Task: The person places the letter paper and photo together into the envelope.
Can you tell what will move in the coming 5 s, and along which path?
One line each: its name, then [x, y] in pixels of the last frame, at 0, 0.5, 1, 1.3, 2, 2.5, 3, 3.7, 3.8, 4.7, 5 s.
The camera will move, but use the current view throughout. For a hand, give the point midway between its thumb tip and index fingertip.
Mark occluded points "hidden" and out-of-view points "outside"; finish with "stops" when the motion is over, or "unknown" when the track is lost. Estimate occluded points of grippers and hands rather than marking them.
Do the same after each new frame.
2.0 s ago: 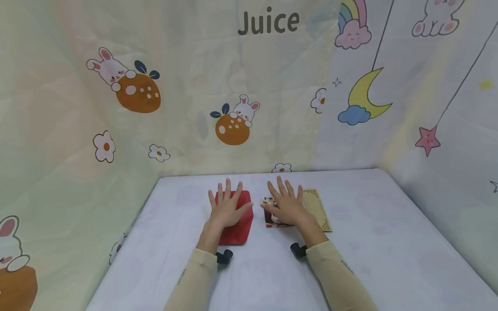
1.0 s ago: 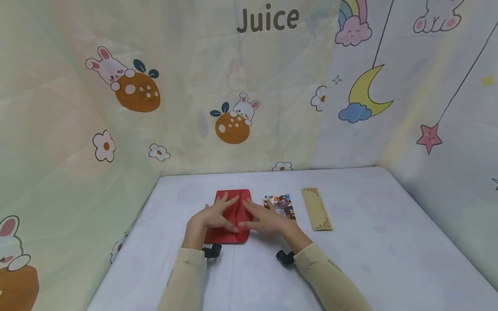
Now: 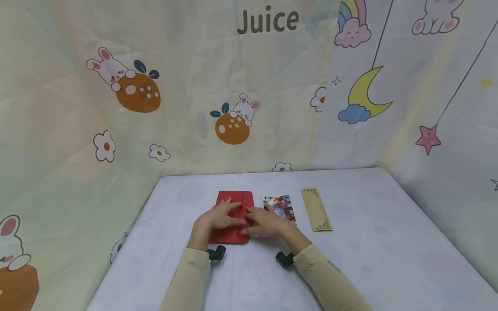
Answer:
left hand: [243, 215] [243, 216] [242, 220] stops
right hand: [245, 225] [245, 225] [245, 226] [246, 226] [248, 225] [250, 225] [252, 218] [270, 207] [274, 207] [277, 201] [280, 200]

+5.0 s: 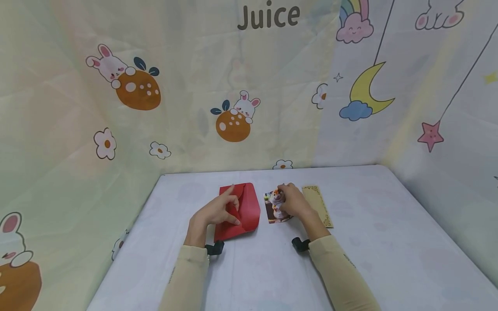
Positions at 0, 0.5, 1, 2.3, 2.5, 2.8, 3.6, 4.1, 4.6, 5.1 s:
colorful photo: [279, 206] [273, 196] [260, 202] [251, 201] [250, 202] [248, 202] [248, 206] [246, 208] [245, 210] [245, 213]
right hand: [281, 197] [274, 187] [264, 196] [259, 201] [256, 203] [254, 205] [254, 208] [253, 208] [249, 212] [245, 221]

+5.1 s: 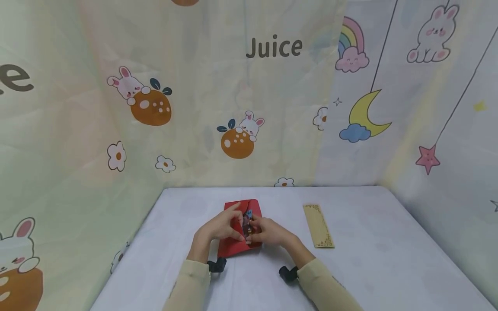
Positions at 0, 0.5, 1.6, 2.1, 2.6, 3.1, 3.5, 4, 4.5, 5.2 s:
folded tan letter paper: [318, 225] [318, 225] [318, 225] [318, 225] [317, 226] [310, 223] [295, 217] [267, 212] [259, 218] [254, 224]
right hand: [246, 234] [246, 234] [266, 214] [295, 211] [310, 215] [310, 215] [295, 206] [269, 205] [262, 210] [256, 217]

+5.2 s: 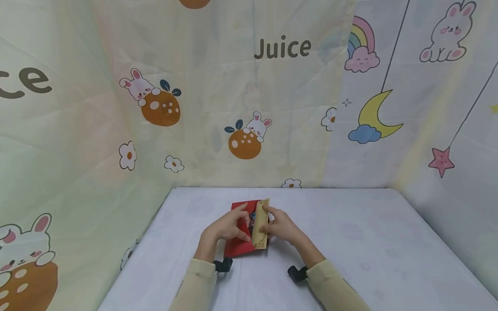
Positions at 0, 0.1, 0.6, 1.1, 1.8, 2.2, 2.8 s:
right hand: [262, 218] [262, 219] [258, 223] [255, 230] [253, 231] [249, 236] [247, 235]

